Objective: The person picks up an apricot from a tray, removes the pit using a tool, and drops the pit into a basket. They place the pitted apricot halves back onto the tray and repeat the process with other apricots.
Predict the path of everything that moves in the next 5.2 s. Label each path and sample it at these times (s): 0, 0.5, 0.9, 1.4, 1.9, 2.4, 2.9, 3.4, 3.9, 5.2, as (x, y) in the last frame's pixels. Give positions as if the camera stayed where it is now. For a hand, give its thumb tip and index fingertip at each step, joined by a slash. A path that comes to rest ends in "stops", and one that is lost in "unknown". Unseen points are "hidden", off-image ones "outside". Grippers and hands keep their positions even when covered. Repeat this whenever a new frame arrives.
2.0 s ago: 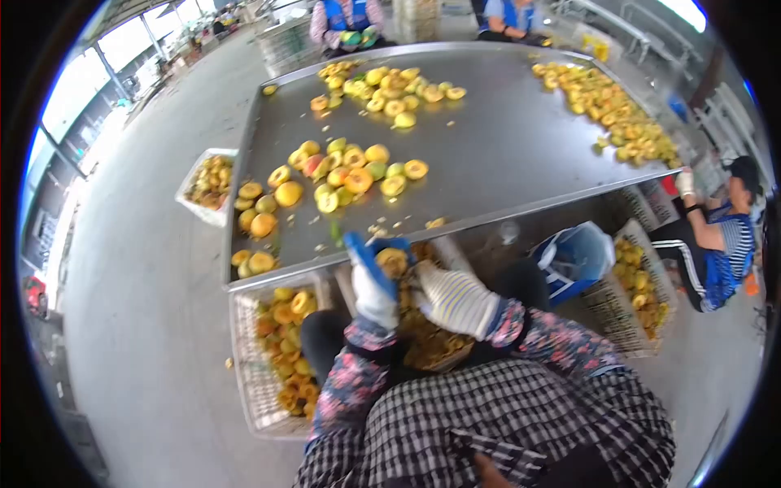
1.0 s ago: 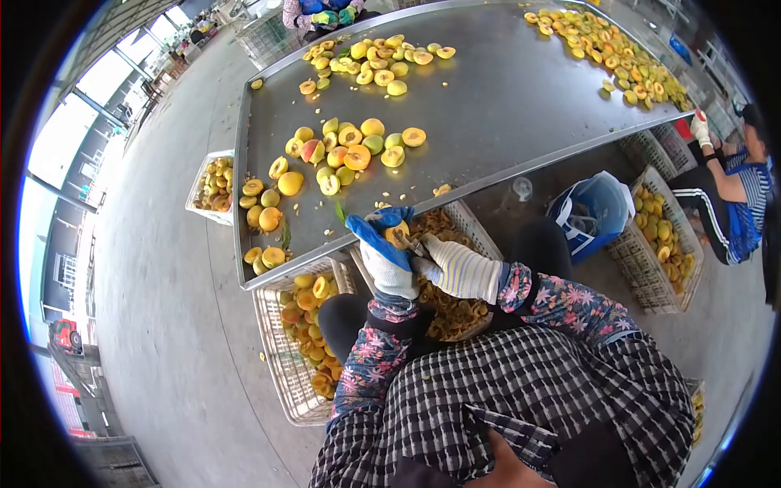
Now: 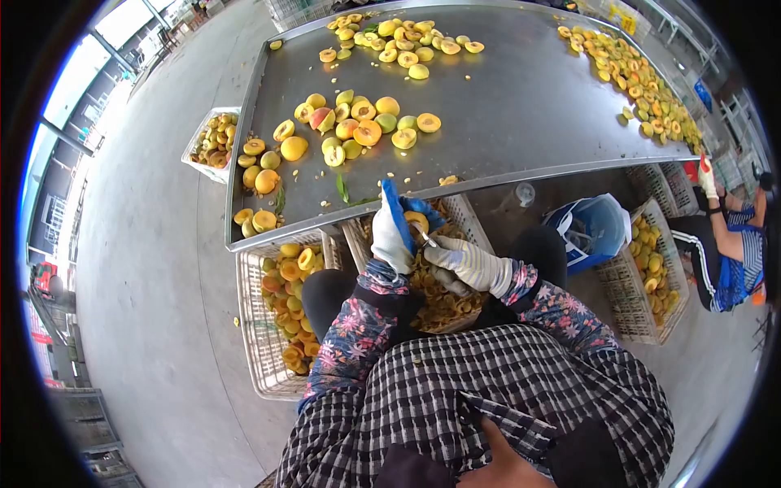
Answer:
metal pitting tool: (428, 240) (443, 271) (438, 269) (432, 250) (411, 218) (417, 230) (419, 243) (411, 223) (413, 236) (441, 267)
pale yellow apricot half: (334, 155) (334, 155) (338, 162) (344, 174) (395, 207) (397, 218) (401, 230) (395, 210) (399, 221) hidden
left hand: (385, 184)/(415, 203) (294, 196)/(297, 221) (343, 152)/(339, 136) (336, 155)/(343, 153) (354, 185)/(396, 180) (374, 200)/(400, 196) (371, 191)/(408, 214) (357, 199)/(393, 185) (364, 193)/(405, 204) (353, 159)/(349, 158)
right hand: (427, 249)/(429, 264) (450, 285)/(456, 273) (444, 282)/(452, 273) (438, 266)/(439, 255) (418, 239)/(426, 219) (427, 251)/(432, 231) (432, 258)/(430, 237) (413, 244)/(417, 227) (414, 258)/(413, 250) (450, 285)/(440, 276)

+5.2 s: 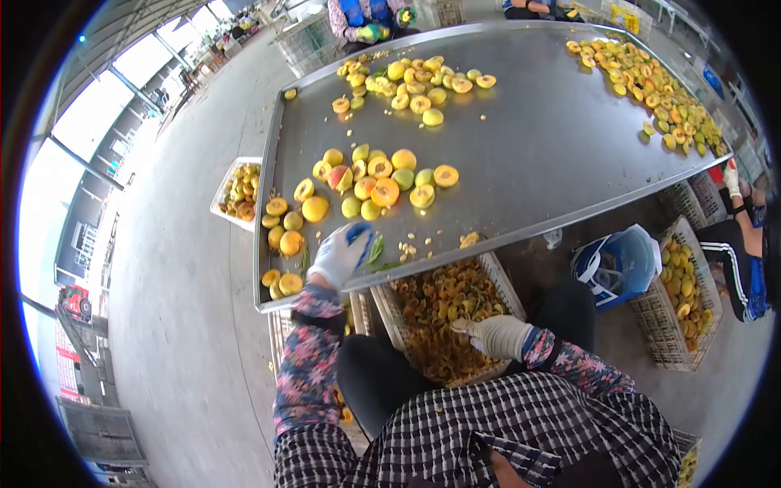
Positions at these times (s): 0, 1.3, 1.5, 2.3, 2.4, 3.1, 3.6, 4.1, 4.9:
metal pitting tool: (464, 328) (413, 281) (415, 286) (427, 313) (427, 312) (427, 310) (444, 333) (462, 346) (466, 317)
yellow-green apricot half: (422, 195) (393, 281) (387, 292) (409, 303) (405, 307) (419, 296) (408, 289) hidden hidden
large orange apricot half: (384, 192) (384, 192) (384, 192) (384, 192) (384, 192) (384, 192) (384, 192) (384, 192) (384, 208)
left hand: (366, 234)/(364, 230) (363, 271)/(396, 245) (372, 287)/(387, 258) (400, 278)/(420, 270) (400, 286)/(417, 272) (395, 253)/(417, 268) (378, 261)/(398, 257) (342, 259)/(330, 244) (370, 200)/(383, 198)
right hand: (473, 346)/(464, 336) (425, 305)/(432, 283) (425, 312)/(428, 287) (432, 330)/(425, 318) (432, 328)/(426, 325) (429, 331)/(423, 312) (457, 350)/(459, 330) (473, 355)/(478, 341) (465, 324)/(468, 311)

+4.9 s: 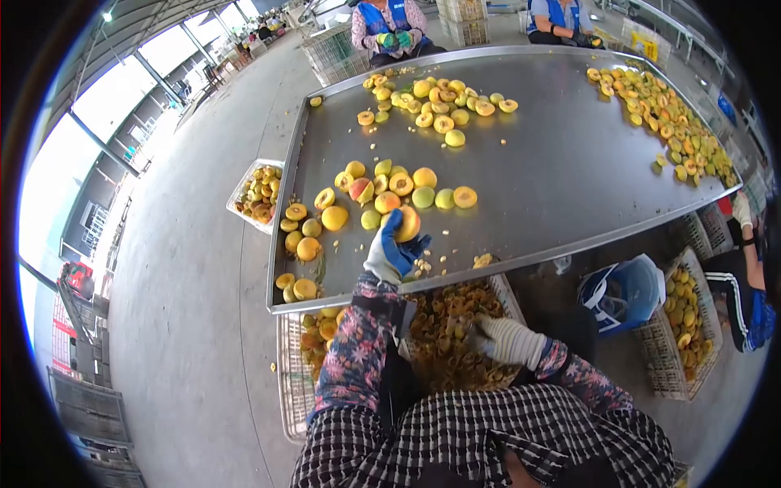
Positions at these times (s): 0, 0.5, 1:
metal pitting tool: (475, 334) (441, 302) (437, 316)
large orange apricot half: (405, 223) (426, 289) (426, 302)
left hand: (393, 214)/(404, 214) (393, 282)/(416, 267) (397, 291)/(414, 274)
right hand: (473, 341)/(477, 329) (449, 326)/(458, 306) (440, 339)/(447, 320)

